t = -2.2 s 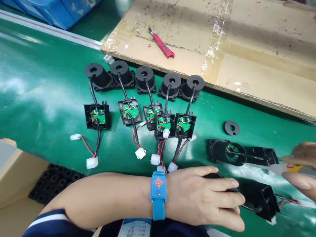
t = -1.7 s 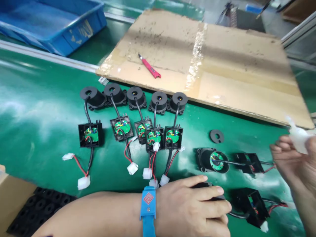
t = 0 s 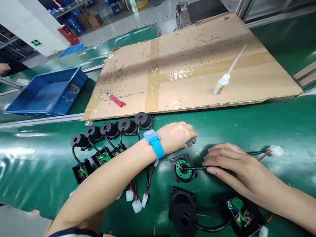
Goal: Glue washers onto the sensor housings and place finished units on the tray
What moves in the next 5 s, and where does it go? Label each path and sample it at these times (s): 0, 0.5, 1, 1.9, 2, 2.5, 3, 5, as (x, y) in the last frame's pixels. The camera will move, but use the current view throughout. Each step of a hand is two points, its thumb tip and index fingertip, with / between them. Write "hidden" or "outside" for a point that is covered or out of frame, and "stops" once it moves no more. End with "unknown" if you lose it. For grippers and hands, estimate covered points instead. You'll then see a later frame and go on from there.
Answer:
dark grey slotted washer: (191, 140) (185, 166) (187, 167) (183, 170) stops
left hand: (182, 146)/(193, 136) (200, 189)/(186, 159) (200, 183)/(184, 156) (194, 212)/(182, 163) outside/(188, 202) (185, 234)/(183, 234) (184, 223)/(187, 229) (192, 228)/(189, 225)
right hand: (210, 169)/(203, 167) (210, 166)/(199, 162) (214, 175)/(201, 167) (200, 181)/(190, 176) (200, 184)/(190, 178) (198, 182)/(194, 180) (199, 179)/(195, 179) (200, 175)/(190, 174)

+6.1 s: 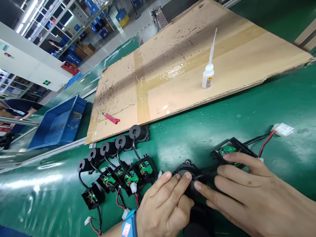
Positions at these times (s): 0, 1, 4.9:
left hand: (186, 199)/(186, 202) (190, 197)/(199, 183) unknown
right hand: (228, 202)/(199, 194) outside unknown

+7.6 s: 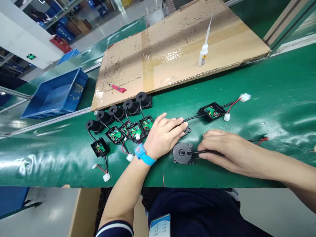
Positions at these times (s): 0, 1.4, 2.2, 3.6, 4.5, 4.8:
black sensor housing with wired circuit box: (182, 153) (185, 162) (193, 164) (189, 159) (234, 83) (230, 83)
right hand: (201, 155)/(202, 157) (191, 167)/(192, 159) (203, 168)/(207, 163) (185, 171)/(180, 149) (228, 81)/(229, 80) (224, 82)/(226, 77)

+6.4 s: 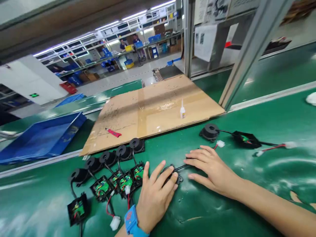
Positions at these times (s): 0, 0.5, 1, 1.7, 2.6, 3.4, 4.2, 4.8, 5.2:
dark grey slotted washer: hidden (171, 175) (171, 175) (171, 175) (176, 188) (176, 192) (169, 188) (168, 193) (175, 198)
black sensor housing with wired circuit box: (173, 176) (172, 177) (173, 176) (173, 176) (179, 204) (181, 207) (176, 202) (175, 206) (185, 211)
left hand: (176, 183)/(179, 176) (173, 181)/(175, 176) (174, 182)/(174, 175) (176, 179)/(170, 178) (178, 209)/(170, 195) (185, 223)/(169, 193) (182, 213)/(162, 183) (181, 214)/(164, 190) (188, 231)/(171, 187)
right hand: (190, 173)/(185, 163) (191, 167)/(184, 163) (191, 165)/(181, 162) (193, 163)/(183, 164) (196, 187)/(188, 186) (199, 190)/(190, 186) (196, 187)/(190, 180) (191, 213)/(183, 184) (185, 215)/(179, 202)

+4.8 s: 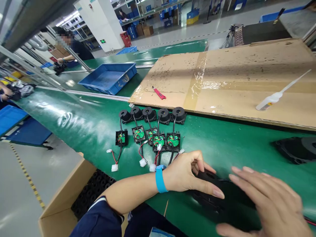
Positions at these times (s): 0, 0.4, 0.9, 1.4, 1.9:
dark grey slotted washer: (208, 176) (212, 185) (214, 185) (212, 169) hidden
black sensor housing with wired circuit box: (208, 190) (216, 201) (214, 198) (213, 174) (206, 158)
left hand: (228, 209)/(200, 170) (236, 231)/(209, 172) outside/(215, 173) (217, 185)/(222, 156) (206, 160)/(214, 150)
right hand: (224, 208)/(228, 180) (214, 203)/(215, 190) (217, 210)/(216, 190) (217, 192)/(212, 173) (234, 188)/(234, 166)

